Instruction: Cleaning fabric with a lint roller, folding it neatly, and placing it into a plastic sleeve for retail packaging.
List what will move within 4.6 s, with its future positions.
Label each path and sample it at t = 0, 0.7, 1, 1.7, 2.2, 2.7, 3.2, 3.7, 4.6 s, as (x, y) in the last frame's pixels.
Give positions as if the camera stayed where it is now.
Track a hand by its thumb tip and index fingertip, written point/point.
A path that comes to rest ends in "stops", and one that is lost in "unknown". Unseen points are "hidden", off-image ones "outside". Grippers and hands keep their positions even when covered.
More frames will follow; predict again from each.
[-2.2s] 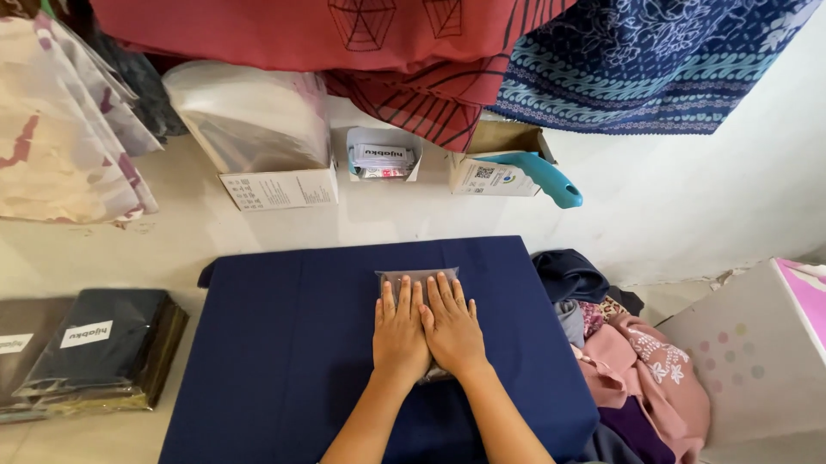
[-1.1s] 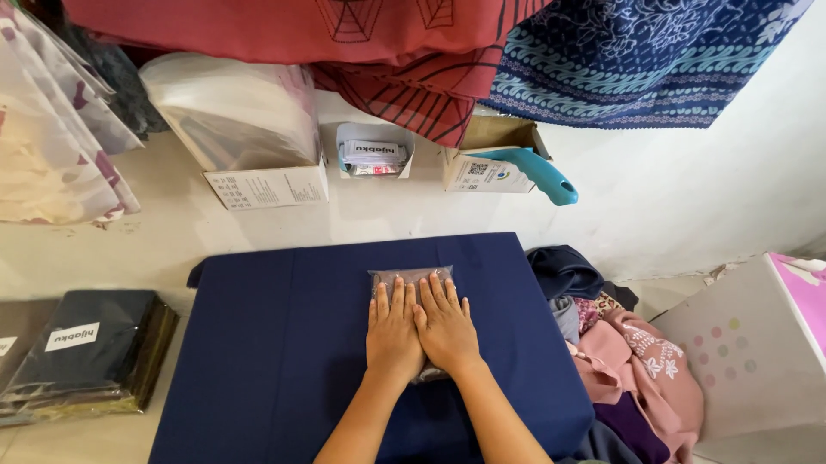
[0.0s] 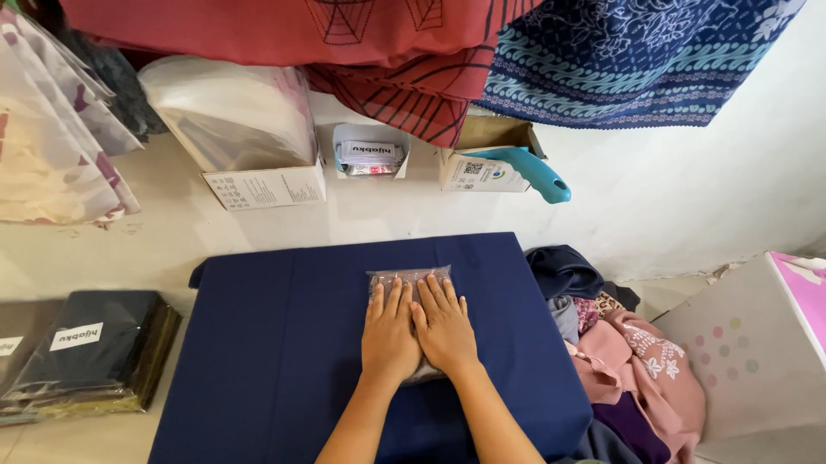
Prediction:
mauve hijab in clear plastic sleeve: (412, 322) (413, 319) (414, 321) (414, 324) (417, 326) (417, 326) (422, 358) (407, 376) (403, 371)
left hand: (412, 316)/(410, 286) (414, 304)/(410, 287) (416, 303)/(405, 276) (411, 296)/(398, 275) (411, 389)/(410, 357) (404, 374)/(390, 324) (382, 347)/(340, 301) (398, 343)/(386, 313) (405, 356)/(394, 320)
right hand: (414, 306)/(419, 285) (419, 302)/(421, 284) (422, 303)/(421, 273) (421, 304)/(418, 280) (444, 360)/(449, 317) (453, 355)/(444, 338) (470, 334)/(476, 319) (429, 341)/(438, 308) (403, 353)/(411, 317)

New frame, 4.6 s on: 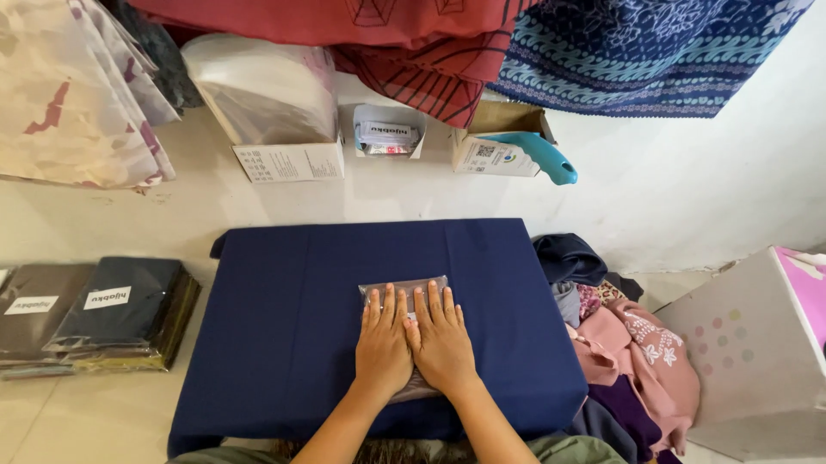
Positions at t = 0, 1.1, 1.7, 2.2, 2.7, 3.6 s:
mauve hijab in clear plastic sleeve: (408, 339) (414, 342) (338, 336) (70, 285) (22, 454) (162, 427)
left hand: (411, 324)/(402, 292) (418, 311)/(408, 278) (315, 311)/(322, 285) (39, 316)/(33, 315) outside (137, 449)/(134, 454)
right hand: (409, 322)/(417, 289) (460, 304)/(465, 281) (475, 302)/(473, 284) (467, 309)/(463, 293) (486, 299)/(477, 288) (480, 305)/(473, 291)

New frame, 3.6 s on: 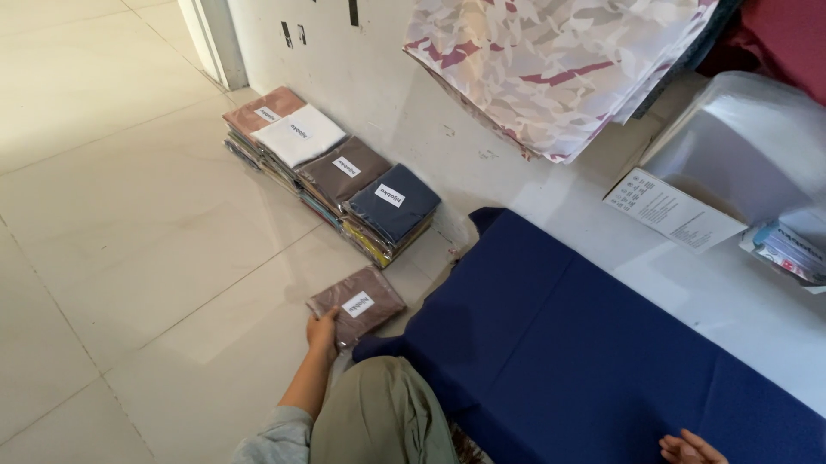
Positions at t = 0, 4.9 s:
mauve hijab in clear plastic sleeve: (356, 305) (380, 220)
left hand: (338, 307)/(331, 308) (384, 256)/(375, 240)

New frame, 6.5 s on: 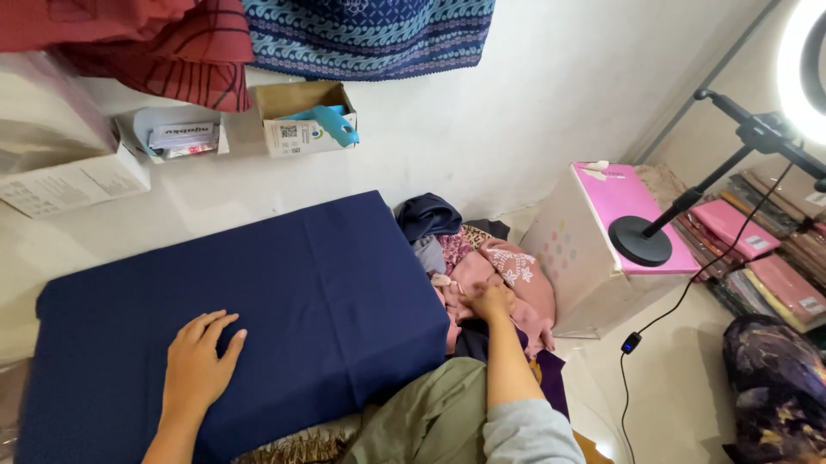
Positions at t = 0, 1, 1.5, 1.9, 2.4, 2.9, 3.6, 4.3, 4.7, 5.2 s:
pink scarf with white flowers and tassels: (502, 293) (377, 344) (369, 337) (368, 338) (278, 326) (253, 340) (260, 342) (251, 339) (250, 336) (237, 356)
left hand: (241, 334)/(235, 315) (236, 334)/(231, 318) (131, 343)/(130, 334) (119, 352)/(143, 339) (119, 367)/(166, 375) (110, 412)/outside (119, 350)/(130, 331) (116, 387)/(125, 368) (119, 367)/(124, 351) (109, 390)/(111, 375)
right hand: (463, 291)/(476, 284) (326, 352)/(314, 341) (438, 330)/(446, 297) (438, 256)/(439, 267) (182, 260)/(152, 205) (368, 333)/(370, 304) (334, 275)/(334, 265) (270, 369)/(267, 337) (239, 336)/(243, 334) outside

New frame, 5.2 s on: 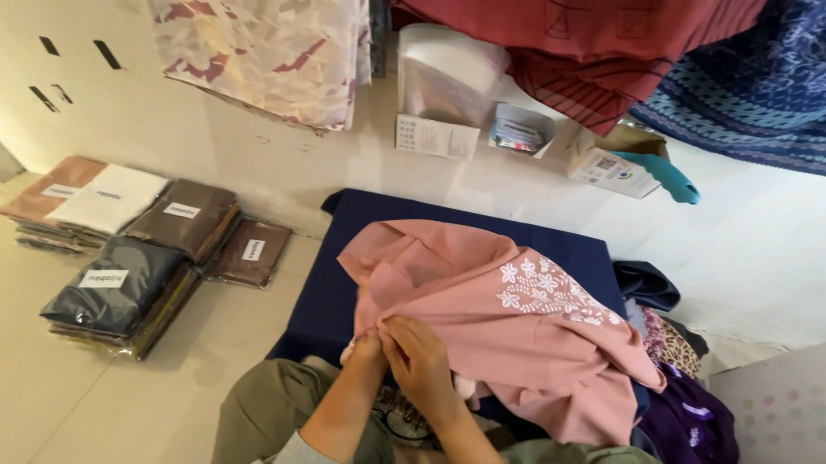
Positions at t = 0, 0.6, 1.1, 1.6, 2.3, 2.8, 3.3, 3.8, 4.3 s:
pink scarf with white flowers and tassels: (484, 316) (499, 322) (502, 317) (502, 319) (540, 350) (579, 371) (505, 342) (428, 430) (496, 414)
left hand: (368, 283)/(370, 273) (409, 306)/(431, 293) (462, 349)/(458, 349) (472, 349)/(459, 346) (433, 314)/(429, 302) (445, 249)/(454, 223) (359, 240)/(357, 243) (123, 207)/(115, 206) (281, 341)/(243, 364)
right hand: (385, 331)/(381, 326) (434, 337)/(427, 336) (478, 344)/(472, 343) (485, 349)/(463, 338) (708, 462)/(717, 454) outside (575, 393)/(565, 379) outside outside

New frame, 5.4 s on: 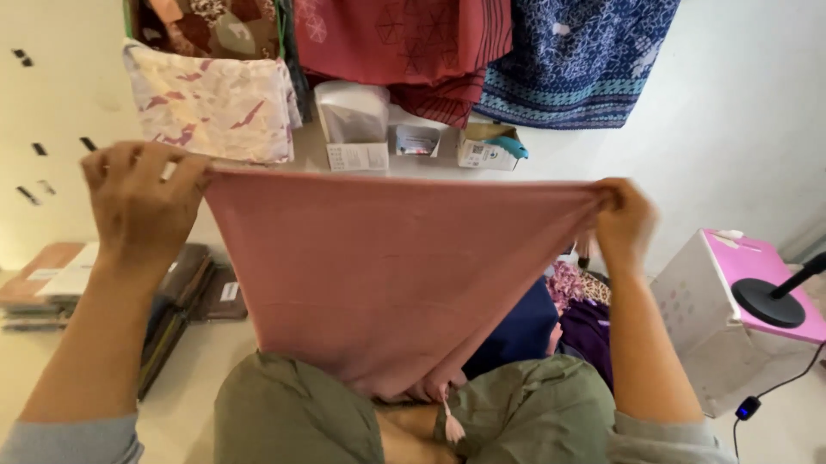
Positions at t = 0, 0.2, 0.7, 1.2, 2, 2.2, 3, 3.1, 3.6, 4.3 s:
pink scarf with white flowers and tassels: (394, 277) (410, 236) (409, 260) (409, 280) (400, 281) stops
left hand: (204, 154)/(197, 166) (225, 101)/(214, 110) (289, 171)/(285, 174) (325, 214)/(320, 219) (269, 289)/(266, 298) (296, 292)/(292, 333) (283, 300)/(287, 308) (287, 299)/(285, 308) (291, 293)/(288, 311) (283, 290)/(285, 305)
right hand: (615, 216)/(595, 189) (675, 161)/(661, 152) (541, 191)/(536, 184) (505, 220)/(504, 218) (536, 300)/(537, 307) (521, 308)/(522, 317) (514, 308)/(519, 310) (508, 306)/(512, 305) (510, 284)/(508, 294) (508, 271)/(504, 273)

